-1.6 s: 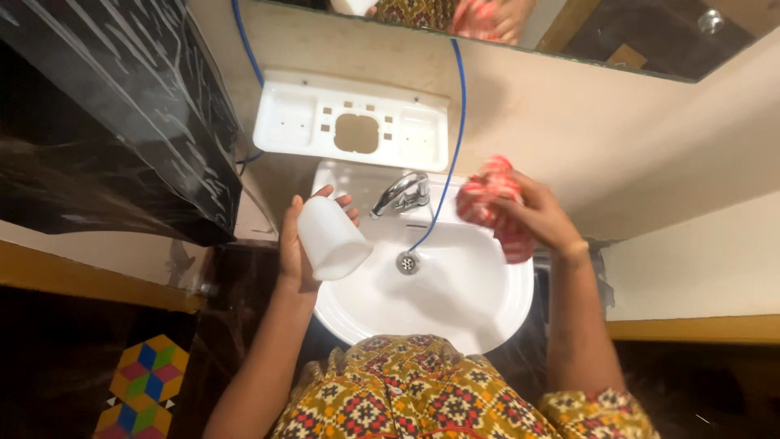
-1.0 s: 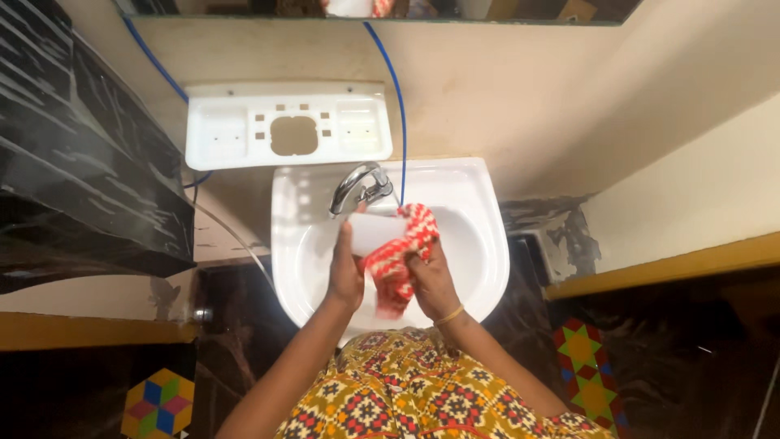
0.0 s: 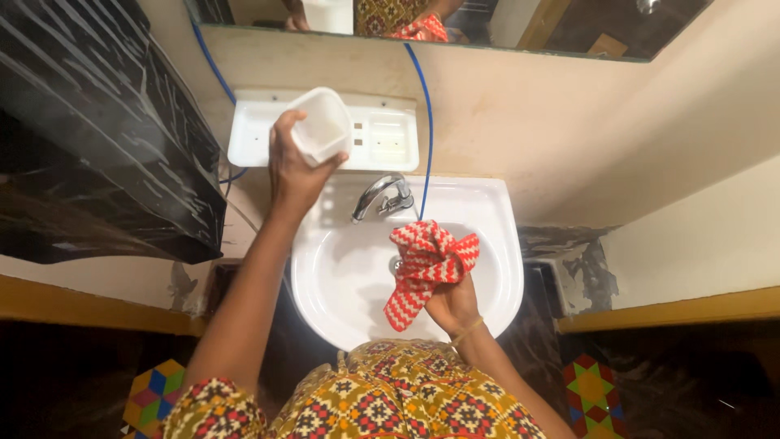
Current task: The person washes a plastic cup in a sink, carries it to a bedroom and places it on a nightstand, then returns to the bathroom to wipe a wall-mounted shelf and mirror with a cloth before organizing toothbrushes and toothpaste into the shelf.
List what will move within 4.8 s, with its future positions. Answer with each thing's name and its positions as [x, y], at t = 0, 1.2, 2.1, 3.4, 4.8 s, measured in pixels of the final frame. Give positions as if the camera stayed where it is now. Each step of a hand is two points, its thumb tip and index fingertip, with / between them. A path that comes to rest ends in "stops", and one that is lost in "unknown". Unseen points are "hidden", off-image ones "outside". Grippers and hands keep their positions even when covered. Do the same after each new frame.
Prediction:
white plastic cup: [321, 126] [328, 136] [320, 146] [320, 146] hidden
red and white zigzag cloth: [427, 266] [421, 279] [418, 270] outside hidden
left hand: [347, 161]/[302, 115] [340, 147]/[338, 119] [341, 171]/[333, 137] outside unknown
right hand: [455, 251]/[425, 237] [451, 263]/[423, 252] [443, 251]/[413, 241] [427, 400]/[394, 418] unknown

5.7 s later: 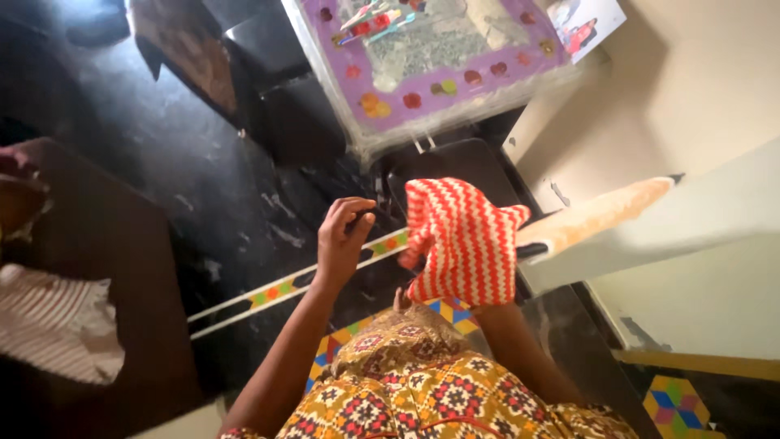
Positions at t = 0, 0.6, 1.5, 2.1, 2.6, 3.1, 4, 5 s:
red and white zigzag cloth: [463, 241] [418, 101] [416, 54] [395, 46] [414, 82] [453, 232] [443, 230] [436, 383]
bunch of toothbrushes and red toothpaste tube: [373, 23] [373, 23] [385, 25] [400, 44] [426, 84] [444, 151] [453, 205] [447, 359]
yellow toothbrush: hidden hidden hidden hidden hidden [453, 159] [458, 226] [452, 374]
left hand: [371, 216]/[370, 205] [392, 88]/[389, 67] [388, 47]/[377, 13] [382, 59]/[392, 36] [418, 103]/[425, 91] [438, 168]/[445, 148] [428, 223]/[446, 220] [433, 366]/[442, 370]
right hand: [475, 221]/[437, 203] [434, 96]/[408, 91] [427, 34]/[419, 31] [416, 36]/[412, 32] [436, 81]/[437, 72] [487, 220]/[498, 205] [455, 245]/[475, 241] [371, 330]/[379, 335]

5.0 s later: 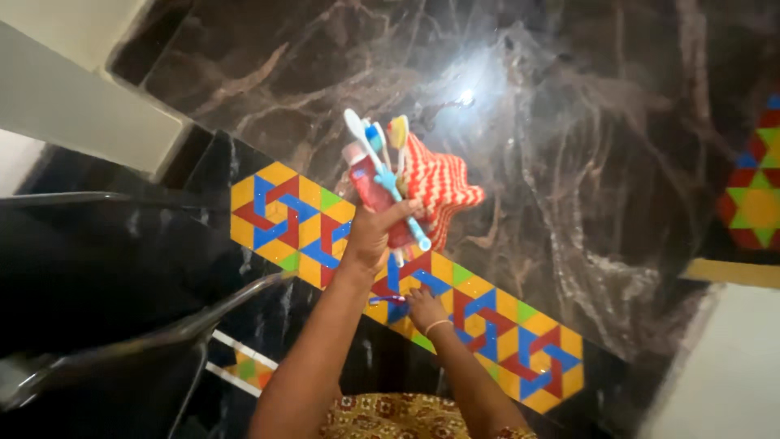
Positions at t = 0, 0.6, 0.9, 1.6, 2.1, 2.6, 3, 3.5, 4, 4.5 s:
red and white zigzag cloth: [435, 183] [437, 179] [484, 167] outside hidden hidden hidden outside outside outside
bunch of toothbrushes and red toothpaste tube: [381, 189] [389, 164] [453, 136] hidden hidden hidden hidden hidden hidden hidden
blue and lilac toothbrush: [388, 299] [442, 285] [545, 339] hidden hidden hidden hidden hidden hidden hidden
yellow toothbrush: [400, 165] [409, 141] [501, 86] hidden hidden hidden hidden hidden hidden hidden
pink and white toothbrush with blue bristles: [385, 171] [392, 144] [466, 96] hidden hidden hidden hidden hidden hidden hidden
left hand: [411, 205]/[405, 186] [421, 187]/[414, 164] [524, 177]/[496, 106] unknown
right hand: [410, 311]/[407, 294] [442, 293]/[446, 293] [538, 328]/[533, 328] unknown

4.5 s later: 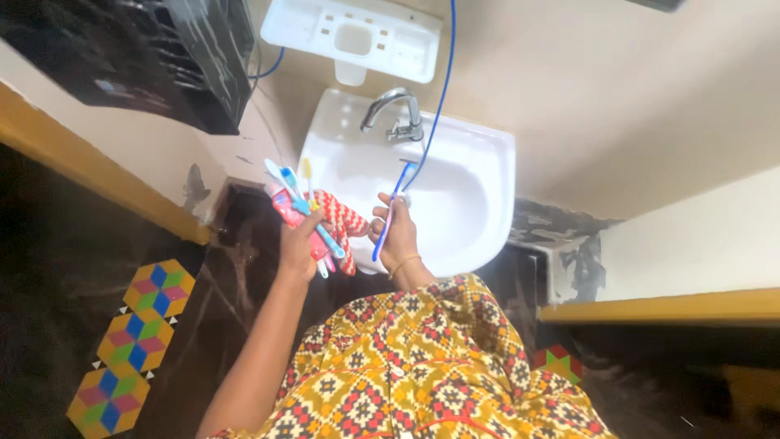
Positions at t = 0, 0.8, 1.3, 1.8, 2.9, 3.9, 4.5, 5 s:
red and white zigzag cloth: [340, 226] [382, 201] [358, 110] outside [342, 24] stops
bunch of toothbrushes and red toothpaste tube: [301, 213] [353, 178] [300, 62] outside [349, 161] [311, 162] [319, 142] [346, 127]
blue and lilac toothbrush: [391, 212] [415, 193] [426, 160] [424, 181] [416, 152] [404, 142] [372, 127] [387, 98]
yellow toothbrush: [311, 198] [369, 174] [330, 73] [376, 5] [355, 171] [324, 167] [340, 144] [372, 125]
pink and white toothbrush with blue bristles: [301, 204] [362, 171] [314, 63] hidden [351, 163] [318, 161] [331, 137] [357, 122]
left hand: [322, 213]/[317, 202] [368, 184]/[372, 179] [332, 96]/[328, 72] [350, 21]/outside [338, 178]/[343, 164] [322, 175]/[320, 171] [338, 155]/[340, 140] [364, 135]/[366, 120]
right hand: [398, 198]/[383, 198] [408, 190]/[412, 194] [433, 160]/[419, 161] [438, 173]/[425, 166] [406, 154]/[405, 153] [405, 145]/[403, 149] [359, 140]/[358, 144] [385, 98]/[384, 100]

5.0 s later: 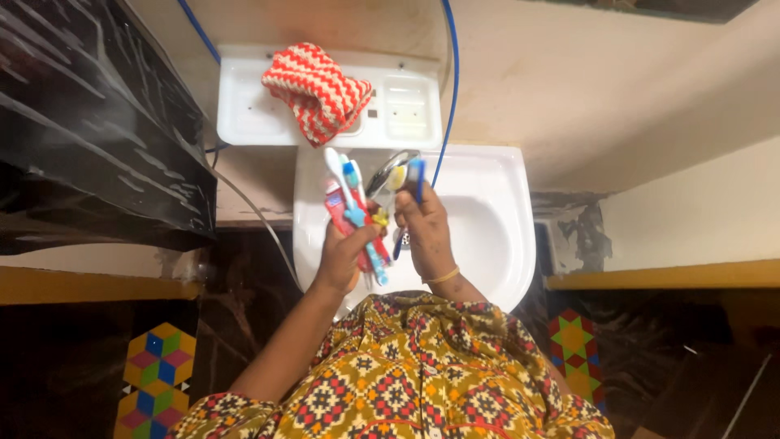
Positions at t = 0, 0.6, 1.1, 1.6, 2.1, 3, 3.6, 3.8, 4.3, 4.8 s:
red and white zigzag cloth: [317, 91] [335, 88] [295, 222] [320, 212] [321, 211] [355, 188] [405, 216] [387, 219] [345, 215] [352, 203]
bunch of toothbrushes and red toothpaste tube: [351, 219] [332, 98] [212, 232] [242, 225] [248, 226] [283, 200] [339, 221] [321, 217] [273, 221] [282, 212]
blue and lilac toothbrush: [408, 207] [448, 169] [423, 103] [347, 94] [319, 91] [316, 85] stops
yellow toothbrush: [381, 210] [350, 108] [245, 221] [273, 217] [276, 217] [315, 190] [397, 187] [434, 130] [378, 77] [358, 80]
pink and white toothbrush with blue bristles: [362, 210] [293, 217] [224, 224] [255, 219] [260, 218] [296, 192] [357, 213] [336, 209] [286, 210] [294, 202]
left hand: [375, 226]/[372, 204] [338, 132]/[321, 105] [257, 240]/[240, 212] [281, 233]/[269, 210] [283, 231]/[272, 206] [321, 210]/[309, 184] [367, 235]/[366, 219] [345, 231]/[343, 207] [303, 227]/[298, 205] [306, 219]/[301, 196]
right hand: [400, 194]/[395, 187] [469, 156]/[442, 164] [444, 105]/[427, 98] [348, 96]/[351, 94] [319, 98]/[329, 86] [379, 178]/[381, 148] [416, 169]/[408, 160] [475, 102]/[461, 98] [397, 66]/[391, 55] [362, 68]/[373, 53]

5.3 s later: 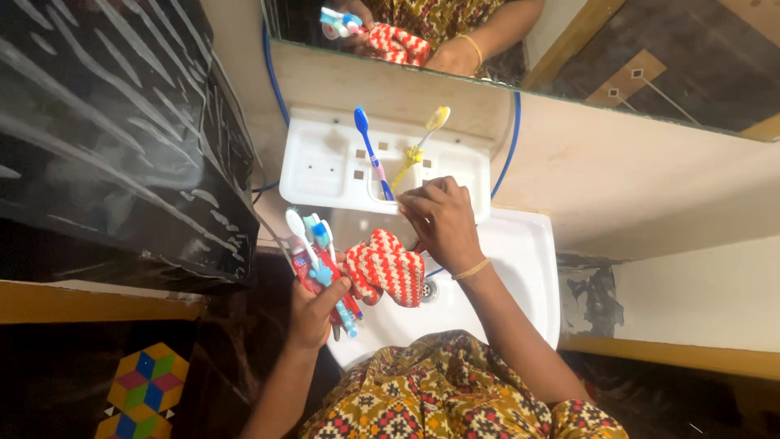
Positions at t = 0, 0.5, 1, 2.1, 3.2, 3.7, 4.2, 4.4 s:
red and white zigzag cloth: [385, 267] [394, 268] [394, 273] [423, 317] [473, 221] [436, 206] [434, 258] [425, 285]
bunch of toothbrushes and red toothpaste tube: [319, 273] [329, 271] [329, 277] [370, 277] [328, 253] [317, 254] [338, 255] [361, 261]
pink and white toothbrush with blue bristles: [333, 262] [342, 262] [344, 269] [402, 281] [482, 173] [400, 157] [383, 154] [383, 154]
left hand: [344, 281]/[339, 256] [354, 281]/[349, 256] [357, 285]/[350, 258] [390, 283]/[392, 268] [350, 256]/[347, 244] [341, 258]/[338, 246] [359, 259]/[361, 238] [381, 271]/[387, 260]
right hand: [400, 210]/[399, 197] [390, 202]/[393, 198] [409, 247]/[404, 229] [405, 283]/[400, 268] [496, 174]/[490, 166] [400, 158]/[405, 155] [398, 223]/[402, 206] [397, 251]/[402, 217]

